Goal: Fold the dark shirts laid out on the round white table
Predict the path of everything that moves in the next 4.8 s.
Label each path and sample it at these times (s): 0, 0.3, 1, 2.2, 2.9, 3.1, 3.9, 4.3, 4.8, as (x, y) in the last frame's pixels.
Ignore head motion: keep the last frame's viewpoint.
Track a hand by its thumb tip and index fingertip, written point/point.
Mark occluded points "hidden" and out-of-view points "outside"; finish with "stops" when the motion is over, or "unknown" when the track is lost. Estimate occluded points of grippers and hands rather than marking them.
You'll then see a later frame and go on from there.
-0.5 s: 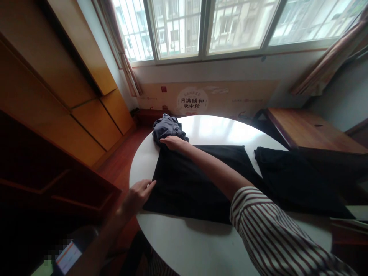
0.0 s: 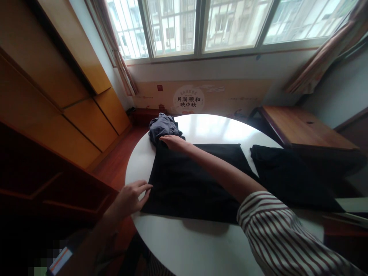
black shirt: (197, 181) (199, 181) (199, 181) (233, 186) (233, 183) (234, 183) (230, 182) stops
left hand: (149, 189)/(153, 187) (163, 170)/(167, 171) (162, 165)/(160, 156) (254, 174)/(231, 148) (204, 153)/(203, 145) (206, 153)/(203, 146) (216, 141)/(212, 140) (211, 145)/(205, 146) (211, 143)/(206, 146)

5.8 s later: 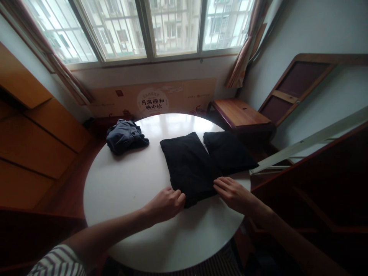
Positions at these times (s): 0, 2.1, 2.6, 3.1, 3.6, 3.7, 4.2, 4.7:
black shirt: (190, 167) (193, 168) (173, 123) (179, 176) (179, 172) stops
left hand: (183, 201)/(180, 204) (170, 134)/(166, 135) (149, 142)/(154, 139) (165, 215)/(166, 211) (202, 202)/(207, 194) (201, 202)/(208, 195) (200, 204)/(206, 196) (204, 208)/(209, 201)
right hand: (220, 189)/(214, 190) (188, 129)/(193, 126) (201, 136)/(195, 136) (206, 184)/(205, 186) (186, 145)/(188, 145) (187, 147)/(189, 148) (190, 148)/(190, 146) (193, 147)/(194, 147)

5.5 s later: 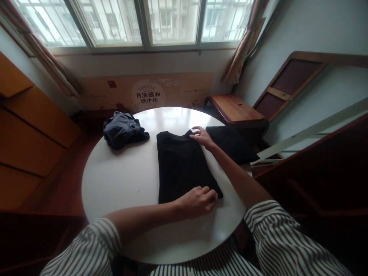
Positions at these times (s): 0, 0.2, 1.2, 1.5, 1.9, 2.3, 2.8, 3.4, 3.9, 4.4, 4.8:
left hand: (212, 202)/(215, 196) (210, 198)/(216, 187) (211, 201)/(218, 194) (211, 203)/(218, 195) (213, 203)/(216, 199) (213, 204)/(213, 201) (212, 203)/(219, 196) (185, 207)/(184, 191) (167, 209)/(176, 203) (161, 164)/(157, 160) (174, 162)/(166, 148)
right hand: (192, 137)/(191, 130) (191, 134)/(190, 129) (177, 145)/(176, 137) (180, 143)/(181, 136) (156, 153)/(155, 143) (151, 142)/(154, 134) (198, 157)/(199, 145) (202, 169)/(204, 152) (214, 183)/(209, 170) (205, 161)/(208, 153) (198, 158)/(202, 161)

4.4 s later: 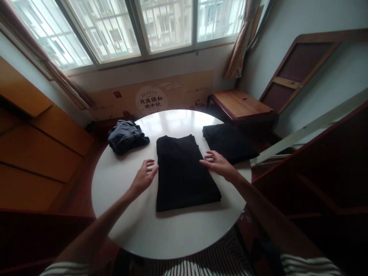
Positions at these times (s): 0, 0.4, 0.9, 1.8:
black shirt: (183, 172) (183, 172) (181, 174) (176, 161)
left hand: (158, 166)/(155, 162) (169, 163)/(163, 151) (158, 169)/(154, 156) (158, 152)/(152, 146)
right hand: (201, 160)/(204, 153) (193, 158)/(198, 160) (202, 161)/(198, 160) (191, 146)/(195, 139)

